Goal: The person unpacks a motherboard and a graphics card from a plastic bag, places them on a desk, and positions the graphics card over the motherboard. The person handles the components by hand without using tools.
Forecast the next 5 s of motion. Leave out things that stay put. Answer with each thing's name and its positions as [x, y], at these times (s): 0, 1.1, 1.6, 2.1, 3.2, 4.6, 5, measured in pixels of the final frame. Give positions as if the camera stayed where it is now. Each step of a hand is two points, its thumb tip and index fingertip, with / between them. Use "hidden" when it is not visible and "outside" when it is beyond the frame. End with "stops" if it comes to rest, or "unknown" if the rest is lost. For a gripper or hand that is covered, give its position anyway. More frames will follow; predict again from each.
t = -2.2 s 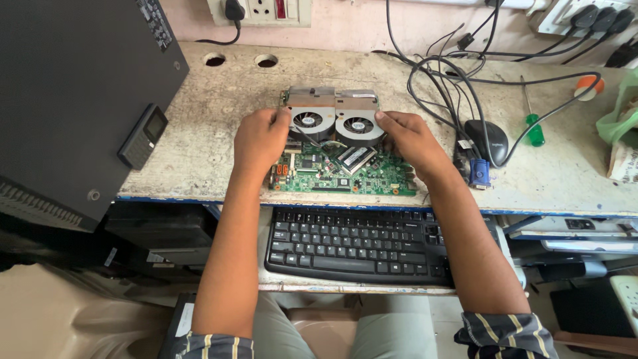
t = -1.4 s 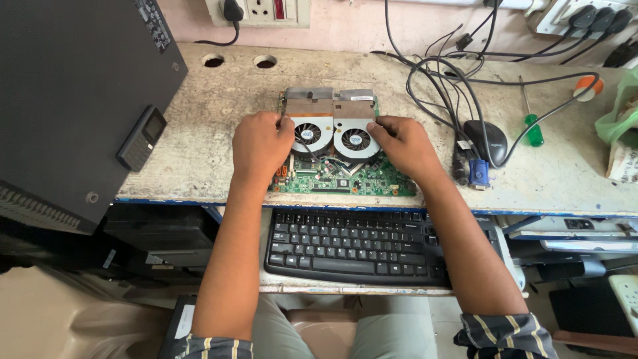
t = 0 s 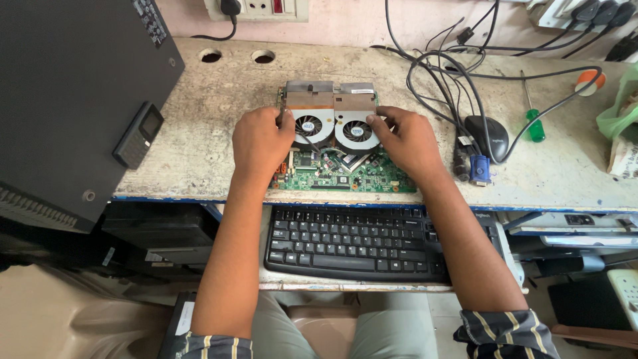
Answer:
dual-fan heatsink assembly (graphics card cooler): [333, 115] [335, 113] [335, 113] [336, 112] [333, 114] [322, 144] [324, 144]
left hand: [290, 114]/[280, 128] [293, 111]/[282, 127] [294, 110]/[282, 127] [297, 111]/[283, 127] [271, 128]/[270, 103] [288, 189]/[273, 147] [293, 188]/[279, 148]
right hand: [370, 120]/[377, 113] [372, 123]/[380, 111] [372, 124]/[380, 109] [373, 124]/[382, 109] [380, 118]/[381, 112] [382, 141]/[367, 131] [376, 143]/[359, 126]

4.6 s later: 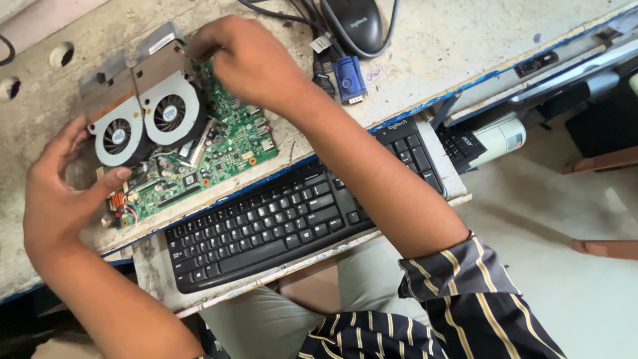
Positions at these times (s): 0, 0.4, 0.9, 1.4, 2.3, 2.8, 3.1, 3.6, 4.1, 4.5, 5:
dual-fan heatsink assembly (graphics card cooler): [138, 97] [147, 92] [150, 92] [148, 91] [119, 71] [100, 63] [83, 56] [77, 58] stops
left hand: [131, 174]/[84, 121] [141, 169]/[98, 118] [142, 168]/[94, 124] [142, 165]/[88, 121] [115, 150]/[59, 98] [93, 140]/[32, 83] [75, 133]/[13, 72] [68, 133]/[4, 69] [78, 134]/[12, 70] [83, 139]/[11, 72] [83, 140]/[14, 75]
right hand: [221, 57]/[192, 49] [219, 61]/[180, 42] [197, 56]/[187, 40] [199, 56]/[188, 50] [187, 40]/[172, 26] [182, 42]/[165, 23] [159, 47]/[152, 32] [157, 63]/[155, 40] [149, 67]/[151, 38] [155, 71]/[158, 42] [152, 76]/[158, 45]

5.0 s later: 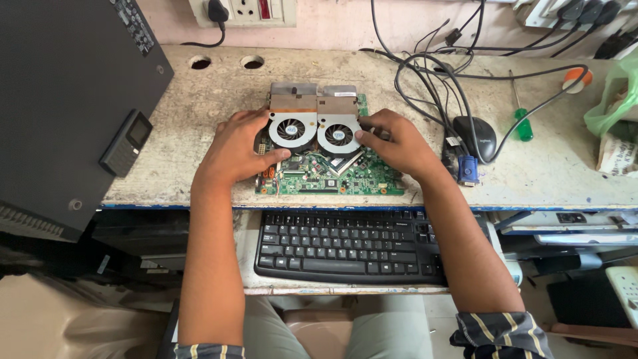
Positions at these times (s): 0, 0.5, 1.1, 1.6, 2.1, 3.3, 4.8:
dual-fan heatsink assembly (graphics card cooler): [317, 116] [320, 114] [328, 86] [339, 153] [335, 156] [332, 155] [201, 110]
left hand: [287, 158]/[273, 110] [291, 153]/[270, 109] [302, 144]/[271, 75] [295, 129]/[264, 107] [293, 125]/[264, 116] [291, 124]/[271, 106] [159, 122]/[160, 126]
right hand: [358, 138]/[362, 124] [360, 137]/[362, 122] [371, 133]/[378, 89] [382, 127]/[405, 93] [392, 125]/[408, 99] [389, 127]/[407, 92] [376, 113]/[392, 93]

